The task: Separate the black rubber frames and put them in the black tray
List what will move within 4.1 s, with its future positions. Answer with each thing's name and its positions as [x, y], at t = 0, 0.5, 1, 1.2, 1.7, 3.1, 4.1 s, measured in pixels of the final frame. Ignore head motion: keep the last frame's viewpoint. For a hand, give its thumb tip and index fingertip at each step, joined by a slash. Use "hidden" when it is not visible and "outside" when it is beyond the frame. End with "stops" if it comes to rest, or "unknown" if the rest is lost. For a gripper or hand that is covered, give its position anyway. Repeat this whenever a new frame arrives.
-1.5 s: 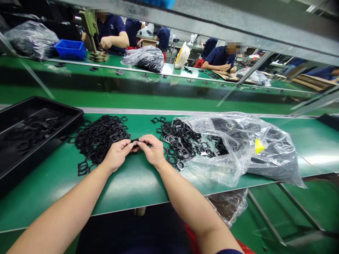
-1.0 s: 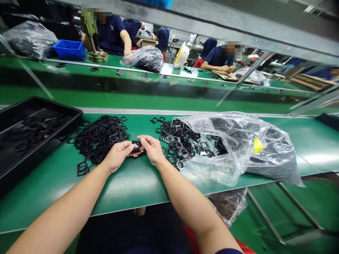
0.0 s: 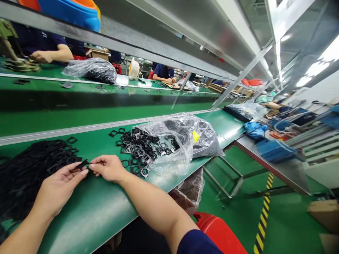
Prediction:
left hand: [88, 170]/[83, 162] [86, 170]/[85, 164] [87, 170]/[86, 165] [88, 171]/[87, 165] [85, 169]/[87, 162] [87, 170]/[88, 165] [81, 167]/[77, 160]

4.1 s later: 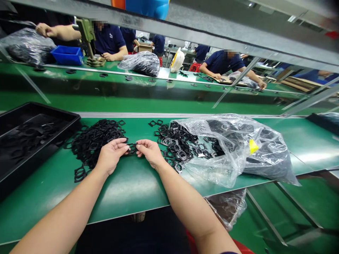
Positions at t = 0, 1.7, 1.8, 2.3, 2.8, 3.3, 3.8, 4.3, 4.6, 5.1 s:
black rubber frame: hidden hidden hidden hidden hidden [137, 150] [145, 141] [143, 139] [138, 143] [138, 146]
right hand: [135, 146]/[136, 144] [130, 151]/[133, 148] [131, 151]/[133, 148] [138, 143]/[137, 142] [146, 143]/[145, 142] [135, 145]/[134, 145] [146, 139]/[145, 136] [144, 141]/[142, 137] [139, 143]/[139, 140] [138, 146]/[140, 143]

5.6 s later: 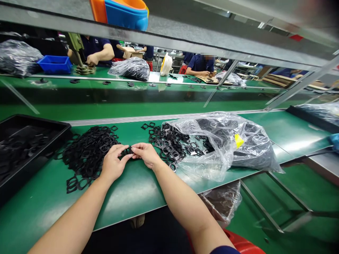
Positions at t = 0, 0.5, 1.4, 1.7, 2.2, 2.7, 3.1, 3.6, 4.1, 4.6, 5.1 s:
left hand: [131, 153]/[130, 147] [130, 153]/[127, 146] [131, 155]/[130, 147] [130, 153]/[127, 144] [126, 150]/[125, 147] [126, 150]/[126, 150] [125, 148]/[123, 147] [125, 148]/[124, 148] [126, 149]/[125, 146] stops

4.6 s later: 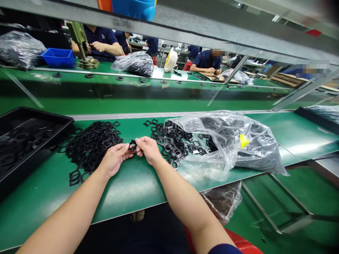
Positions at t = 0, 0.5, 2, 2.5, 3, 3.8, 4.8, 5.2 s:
right hand: [135, 139]/[137, 143] [132, 146]/[133, 145] stops

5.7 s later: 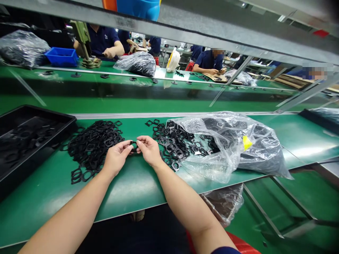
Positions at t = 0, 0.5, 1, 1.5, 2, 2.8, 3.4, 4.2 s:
left hand: [132, 146]/[132, 142] [132, 146]/[131, 143] [132, 148]/[133, 145] [132, 148]/[133, 146] [131, 146]/[131, 143] [131, 147]/[132, 145] [131, 148]/[133, 148] [130, 146]/[125, 139]
right hand: [136, 142]/[136, 140] [135, 144]/[133, 146] [136, 145]/[136, 147] [135, 145]/[135, 148] [135, 145]/[134, 146] [136, 145]/[134, 147] [134, 142]/[135, 142] [134, 146]/[135, 144]

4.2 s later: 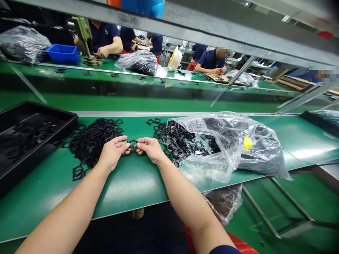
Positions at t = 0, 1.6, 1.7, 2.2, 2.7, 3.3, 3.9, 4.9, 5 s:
black rubber frame: hidden hidden hidden [117, 143] [126, 141] [128, 143] [130, 145] [127, 144] [127, 144]
black rubber frame: hidden hidden hidden hidden [150, 134] [141, 139] [135, 145] stops
right hand: [135, 145]/[136, 142] [135, 147]/[133, 145] [135, 146]/[133, 145] [153, 137]/[154, 130] [152, 136]/[152, 132] [139, 143]/[140, 134] [133, 151]/[131, 140] [135, 142]/[139, 140] [135, 142]/[138, 140]

